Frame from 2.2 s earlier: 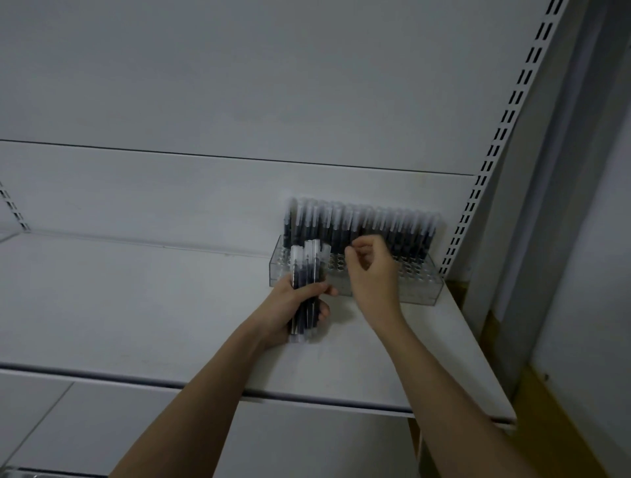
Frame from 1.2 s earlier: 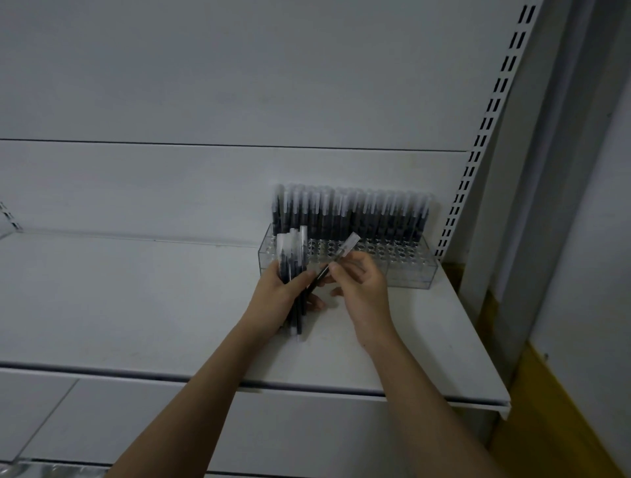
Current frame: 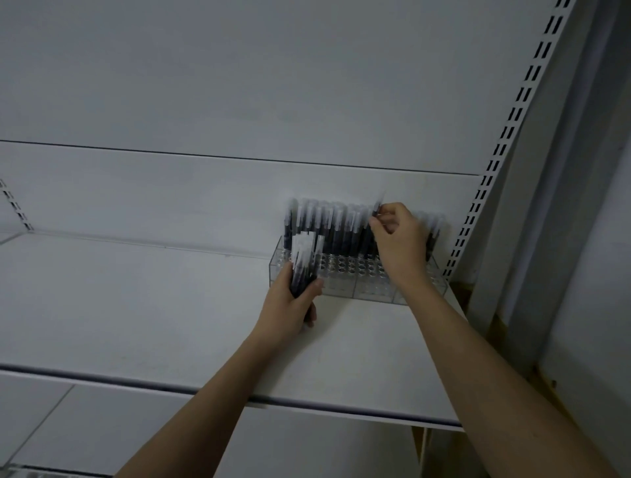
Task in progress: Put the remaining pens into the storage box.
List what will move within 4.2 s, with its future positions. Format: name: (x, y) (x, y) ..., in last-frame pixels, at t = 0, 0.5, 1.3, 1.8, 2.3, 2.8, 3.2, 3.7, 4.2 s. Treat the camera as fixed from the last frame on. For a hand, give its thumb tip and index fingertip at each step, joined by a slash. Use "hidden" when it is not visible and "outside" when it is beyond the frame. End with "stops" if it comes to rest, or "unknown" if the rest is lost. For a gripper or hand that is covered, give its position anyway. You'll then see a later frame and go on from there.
bunch of black pens: (304, 270) (305, 272) (317, 286) (316, 286) (307, 276) (305, 274) (307, 275) (318, 285) (319, 286)
black pen with clear cap: (372, 223) (367, 235) hidden hidden hidden hidden hidden hidden hidden
black pen with clear cap: hidden hidden (348, 288) (346, 286) (385, 228) (381, 230) (378, 236) hidden hidden
left hand: (318, 280)/(308, 284) (319, 281)/(315, 291) (335, 297)/(332, 295) (332, 295)/(331, 294) (320, 285)/(318, 287) (320, 283)/(317, 284) (319, 285)/(317, 286) (333, 296)/(331, 286) (334, 298)/(333, 289)
right hand: (373, 216)/(376, 212) (371, 243)/(379, 232) (351, 280)/(351, 281) (349, 283)/(352, 280) (390, 220)/(395, 216) (383, 220)/(387, 217) (381, 246)/(383, 238) (340, 287)/(335, 289) (349, 284)/(344, 282)

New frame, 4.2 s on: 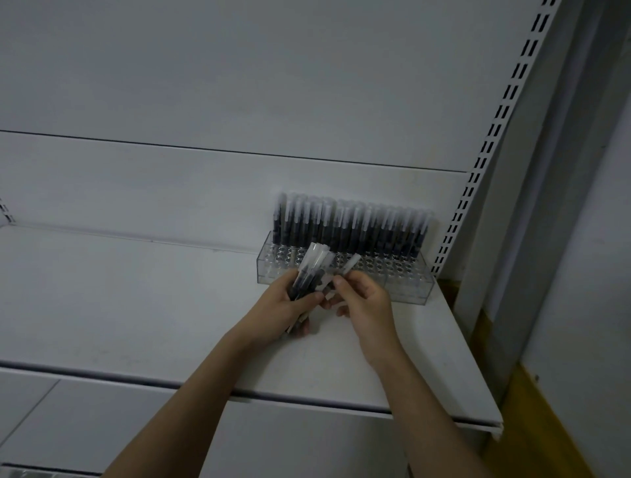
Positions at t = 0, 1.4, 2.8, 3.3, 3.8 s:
bunch of black pens: (306, 281) (301, 274) (299, 273) stops
black pen with clear cap: (330, 287) (373, 233) hidden hidden hidden
black pen with clear cap: hidden hidden (343, 274) (392, 218) (386, 236)
left hand: (321, 293)/(320, 284) (316, 288)/(311, 280) (316, 284)/(310, 284) (314, 279)/(306, 291) (314, 278)/(306, 292)
right hand: (336, 279)/(332, 277) (370, 244)/(375, 235) (347, 266)/(350, 259) (394, 205)/(400, 195) (376, 250)/(383, 242)

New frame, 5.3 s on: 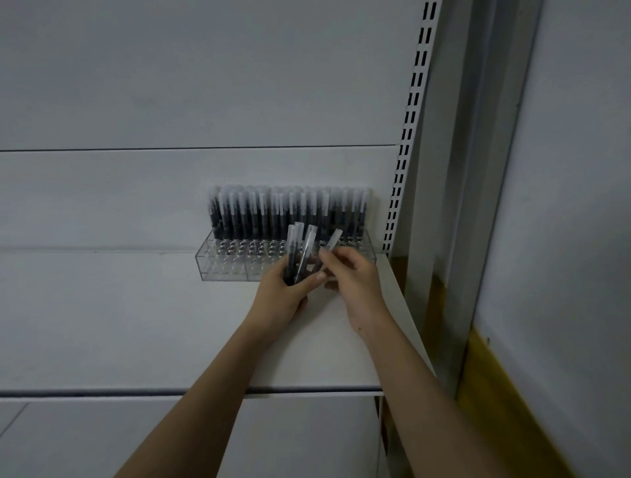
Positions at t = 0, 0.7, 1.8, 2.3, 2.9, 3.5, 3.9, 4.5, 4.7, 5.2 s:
black pen with clear cap: (322, 259) (337, 207) (344, 217) hidden hidden hidden hidden hidden hidden hidden
black pen with clear cap: hidden hidden hidden (316, 262) (330, 260) (350, 244) (350, 203) (344, 216) stops
left hand: (320, 272)/(316, 271) (294, 251)/(305, 261) (302, 255)/(308, 267) (320, 272)/(319, 271) (318, 269)/(320, 264) (312, 262)/(319, 264) (305, 259)/(315, 261) (306, 259)/(315, 260) (309, 261)/(319, 261) (316, 265)/(326, 263)
right hand: (322, 251)/(320, 253) (336, 188)/(342, 191) (332, 227)/(341, 217) (320, 258)/(317, 256) (331, 253)/(328, 245) (358, 233)/(361, 216) (352, 187)/(351, 178) (339, 221)/(346, 217) (344, 229)/(346, 222) (328, 257)/(325, 253)

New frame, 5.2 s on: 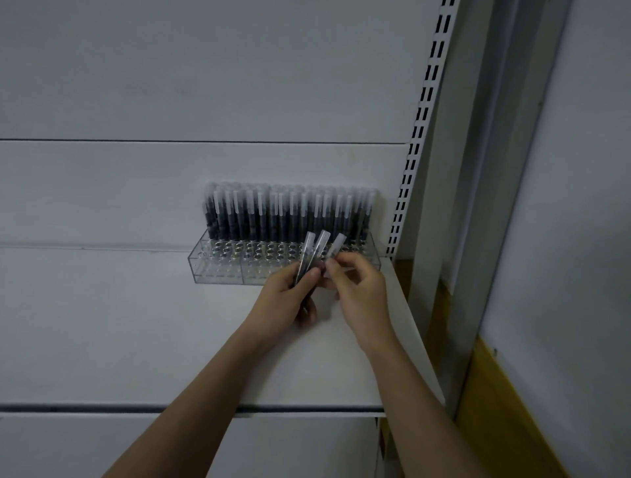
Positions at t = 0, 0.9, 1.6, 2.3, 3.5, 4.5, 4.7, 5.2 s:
black pen with clear cap: (326, 262) (363, 206) (359, 219) (358, 220) hidden hidden hidden hidden
black pen with clear cap: hidden hidden hidden (325, 270) (368, 220) (361, 221) (361, 221) hidden
black pen with clear cap: hidden hidden hidden hidden (305, 260) (299, 287) (272, 263) (211, 206)
left hand: (317, 270)/(328, 269) (309, 265)/(318, 266) (310, 265)/(319, 265) (327, 279)/(340, 280) (305, 262)/(318, 264) (205, 271)/(184, 250) (210, 272)/(181, 250) (191, 267)/(197, 275)
right hand: (330, 262)/(327, 258) (367, 189)/(371, 176) (360, 227)/(364, 217) (325, 272)/(323, 270) (365, 222)/(367, 224) (311, 271)/(307, 274) (277, 252)/(278, 250) (204, 188)/(214, 189)

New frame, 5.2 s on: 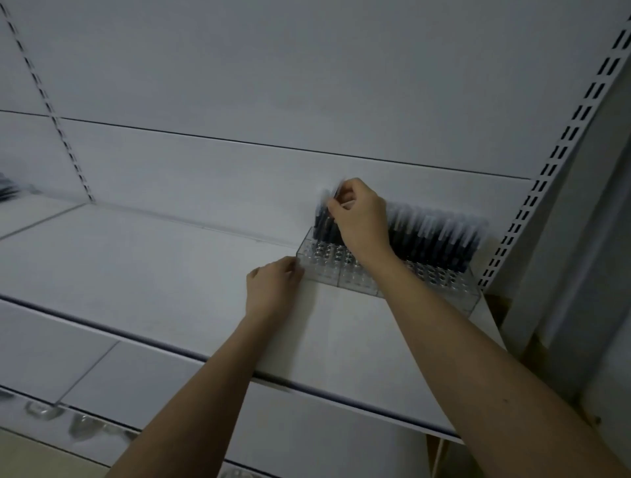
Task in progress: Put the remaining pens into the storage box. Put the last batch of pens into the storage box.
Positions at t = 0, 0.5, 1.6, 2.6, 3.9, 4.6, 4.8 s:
black pen with clear cap: (330, 212) (317, 230) hidden hidden hidden hidden hidden
left hand: (296, 262)/(298, 270) (294, 262)/(298, 273) (58, 217)/(54, 207) outside outside outside outside
right hand: (328, 195)/(335, 197) (311, 222)/(319, 225) (76, 194)/(98, 184) (9, 198)/(26, 196) outside outside outside

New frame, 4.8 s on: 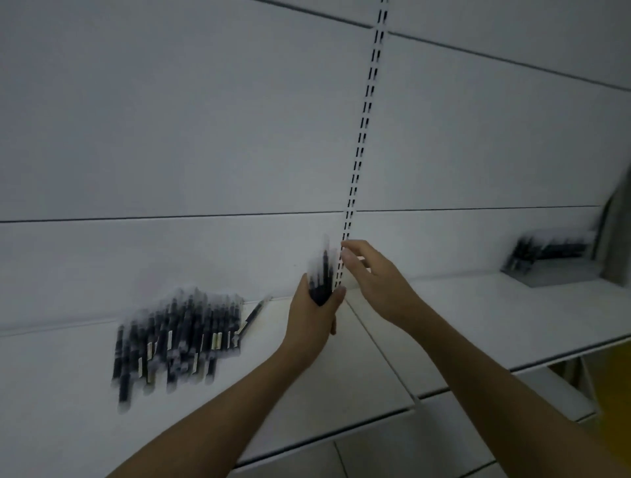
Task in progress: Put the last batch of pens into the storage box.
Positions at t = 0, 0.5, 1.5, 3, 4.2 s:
bunch of black pens: (321, 279) (498, 282) (599, 271) (557, 287) (573, 292)
black pen with clear cap: hidden hidden (603, 264) (543, 253) (542, 251)
left hand: (340, 285)/(334, 283) (505, 287)/(492, 291) (599, 276)/(601, 279) (549, 278)/(550, 279) (571, 287)/(565, 283)
right hand: (345, 250)/(339, 241) (536, 283)/(521, 269) (617, 258)/(610, 259) (545, 248)/(545, 246) (562, 278)/(555, 277)

